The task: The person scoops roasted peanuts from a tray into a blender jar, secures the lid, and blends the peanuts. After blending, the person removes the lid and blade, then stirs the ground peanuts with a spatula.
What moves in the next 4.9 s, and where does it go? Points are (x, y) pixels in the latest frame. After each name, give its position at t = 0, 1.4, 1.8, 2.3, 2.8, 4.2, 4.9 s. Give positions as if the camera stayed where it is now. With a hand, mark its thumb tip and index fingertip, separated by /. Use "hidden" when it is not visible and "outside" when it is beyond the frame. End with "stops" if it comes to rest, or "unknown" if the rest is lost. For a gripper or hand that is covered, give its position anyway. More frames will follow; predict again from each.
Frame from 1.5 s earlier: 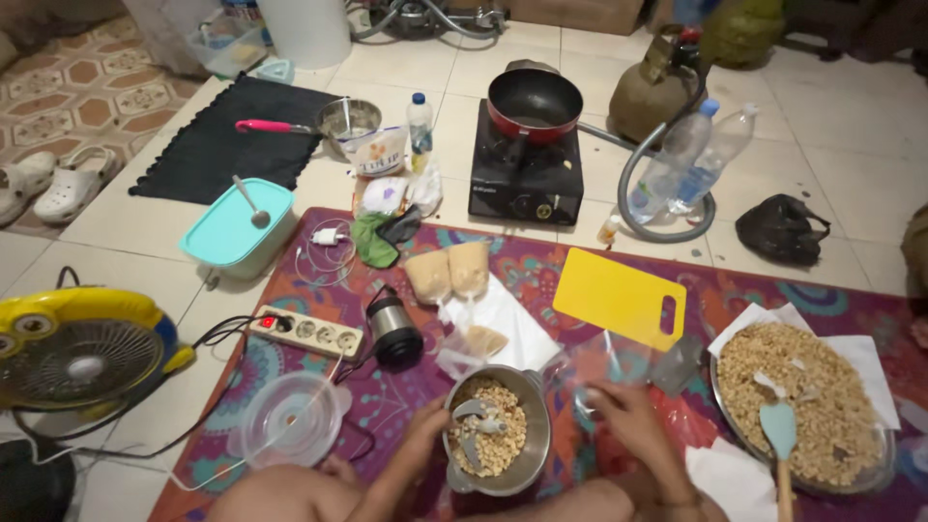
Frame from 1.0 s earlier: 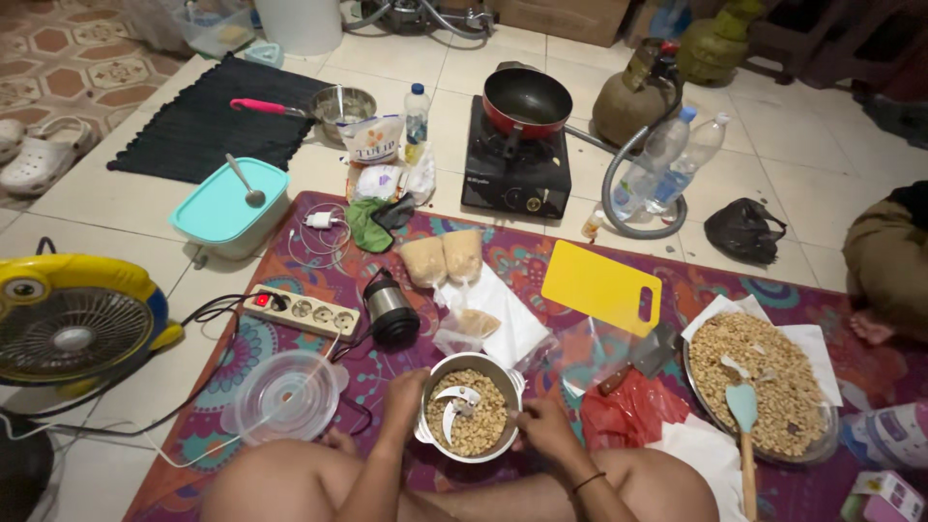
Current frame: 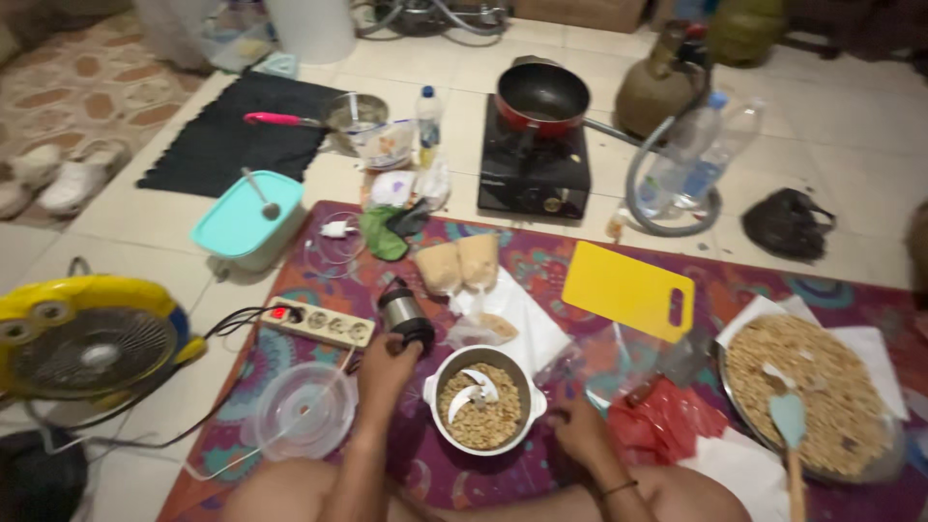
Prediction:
clear plastic blender lid: (302, 413) (357, 337) (501, 375) (487, 393) stops
left hand: (416, 345)/(401, 339) (312, 345)/(300, 331) (461, 402)/(482, 392) (444, 391)/(436, 363) (437, 393)/(437, 367) (433, 374)/(433, 391) (442, 393)/(420, 376)
right hand: (550, 419)/(551, 410) (558, 389)/(557, 385) (546, 386)/(543, 367) (532, 396)/(541, 371) (531, 397)/(540, 372) (538, 399)/(536, 399) (528, 402)/(534, 386)

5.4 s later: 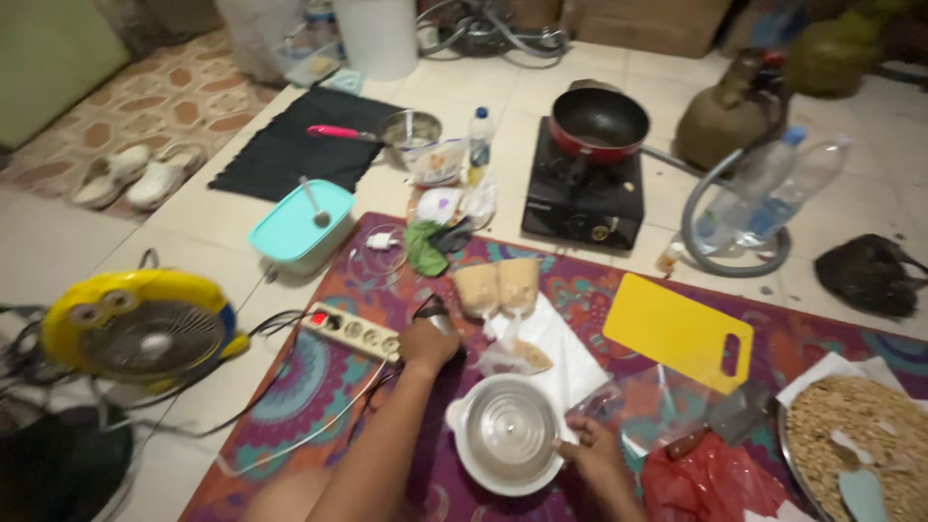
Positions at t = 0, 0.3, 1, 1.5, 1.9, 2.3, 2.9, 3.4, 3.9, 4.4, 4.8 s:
steel blender bowl with white handles: (509, 435) (511, 430) (509, 440) (516, 455) (515, 457) (515, 460) (512, 438) stops
black and silver blender motor: (438, 326) (444, 326) (467, 383) (520, 419) (528, 416) (526, 424) (513, 427) (505, 425) (507, 432) (505, 430) (508, 416)
left hand: (456, 332)/(428, 328) (460, 328)/(437, 326) (481, 389)/(459, 347) (537, 451)/(519, 383) (546, 454)/(519, 380) (542, 460)/(514, 389) (505, 471)/(485, 413) (503, 464)/(485, 415) (502, 472)/(482, 419) (501, 480)/(475, 433) (446, 393)/(443, 395)
right hand: (557, 442)/(565, 422) (555, 443)/(561, 423) (551, 441)/(561, 421) (554, 443)/(563, 423) (555, 443)/(564, 424) (556, 446)/(565, 428) (513, 456)/(507, 388) (494, 443)/(531, 393) (514, 458)/(493, 398) (513, 463)/(490, 402) (506, 446)/(496, 386)

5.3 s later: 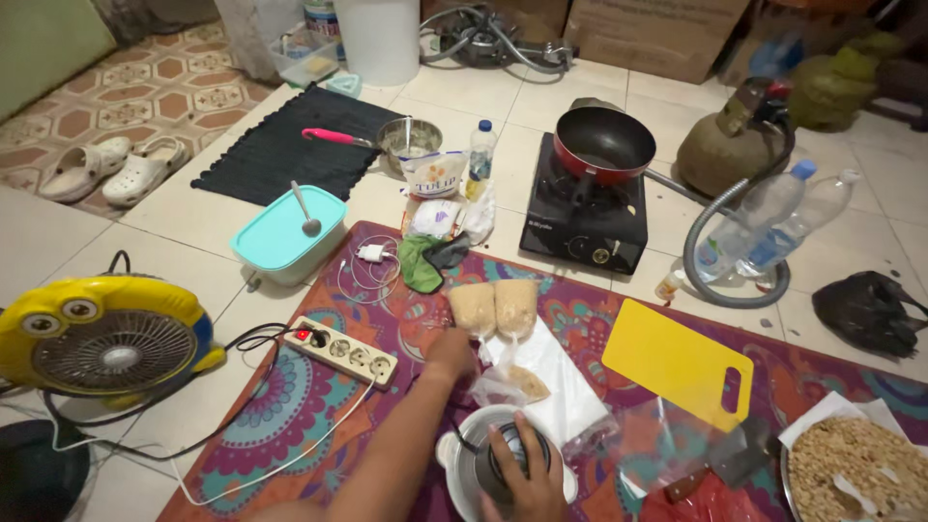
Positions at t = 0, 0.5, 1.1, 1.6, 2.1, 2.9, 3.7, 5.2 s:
black and silver blender motor: (512, 457) (516, 455) (529, 462) (511, 469) (511, 473) (508, 473) (506, 476) (525, 475)
black power plug with cord: (467, 345) (404, 317) hidden hidden (362, 373) (367, 374) hidden (383, 382)
left hand: (468, 357)/(468, 350) (411, 314)/(406, 316) (410, 334)/(409, 340) (376, 354)/(366, 359) (364, 364)/(352, 360) (370, 365)/(370, 350) (398, 364)/(394, 360) (535, 514)/(530, 437)
right hand: (486, 492)/(493, 433) (484, 498)/(494, 423) (517, 437)/(533, 431) (487, 506)/(498, 449) (490, 509)/(498, 446) (485, 513)/(491, 449) (490, 495)/(523, 438) (532, 479)/(535, 440)

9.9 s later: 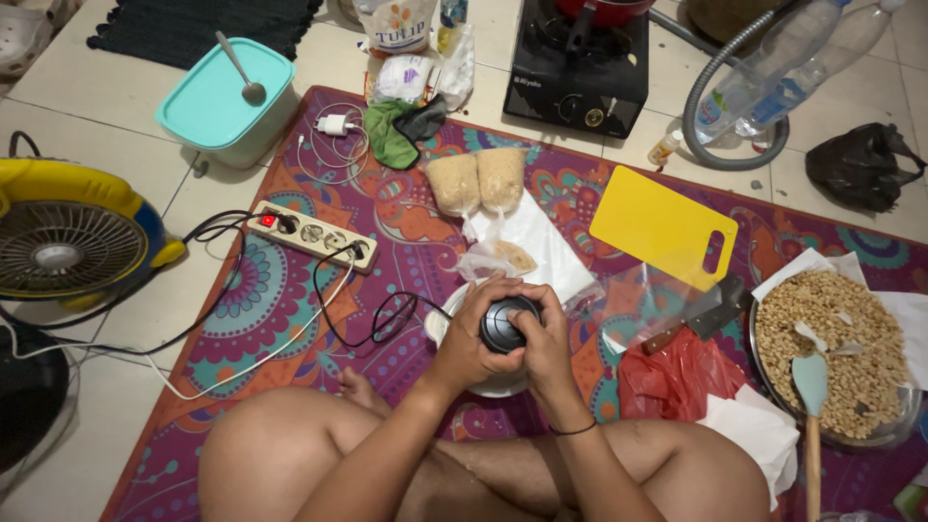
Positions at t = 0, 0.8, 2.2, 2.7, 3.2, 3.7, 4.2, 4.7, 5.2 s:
left hand: (529, 353)/(516, 291) (526, 353)/(515, 292) (529, 351)/(517, 290) (532, 340)/(526, 276) (536, 345)/(530, 280) (533, 349)/(524, 287) stops

